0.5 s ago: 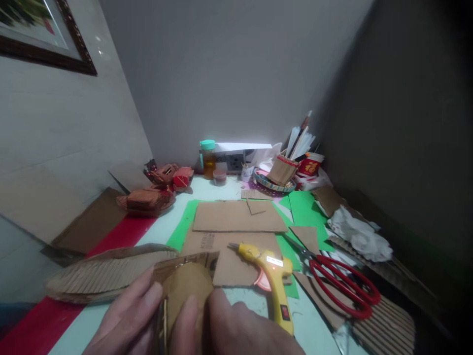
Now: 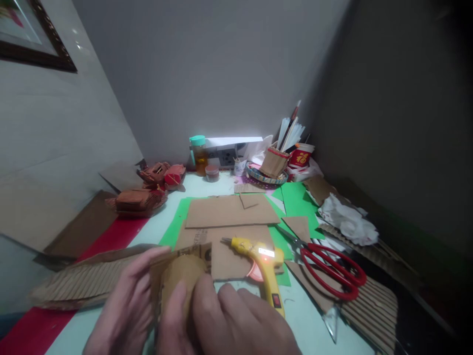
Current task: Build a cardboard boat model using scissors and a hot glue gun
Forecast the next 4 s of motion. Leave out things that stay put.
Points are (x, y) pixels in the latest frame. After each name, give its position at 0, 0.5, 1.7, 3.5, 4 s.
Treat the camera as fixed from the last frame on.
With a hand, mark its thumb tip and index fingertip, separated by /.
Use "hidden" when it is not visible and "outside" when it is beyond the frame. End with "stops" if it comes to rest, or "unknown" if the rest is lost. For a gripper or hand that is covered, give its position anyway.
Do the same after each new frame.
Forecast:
curved cardboard boat cabin: (182, 282) (184, 281) (173, 274) (183, 275) (196, 268)
right hand: (188, 294)/(182, 287) (181, 318)/(177, 275) (192, 323)/(192, 244) (243, 311)/(216, 335) (227, 310)/(213, 302)

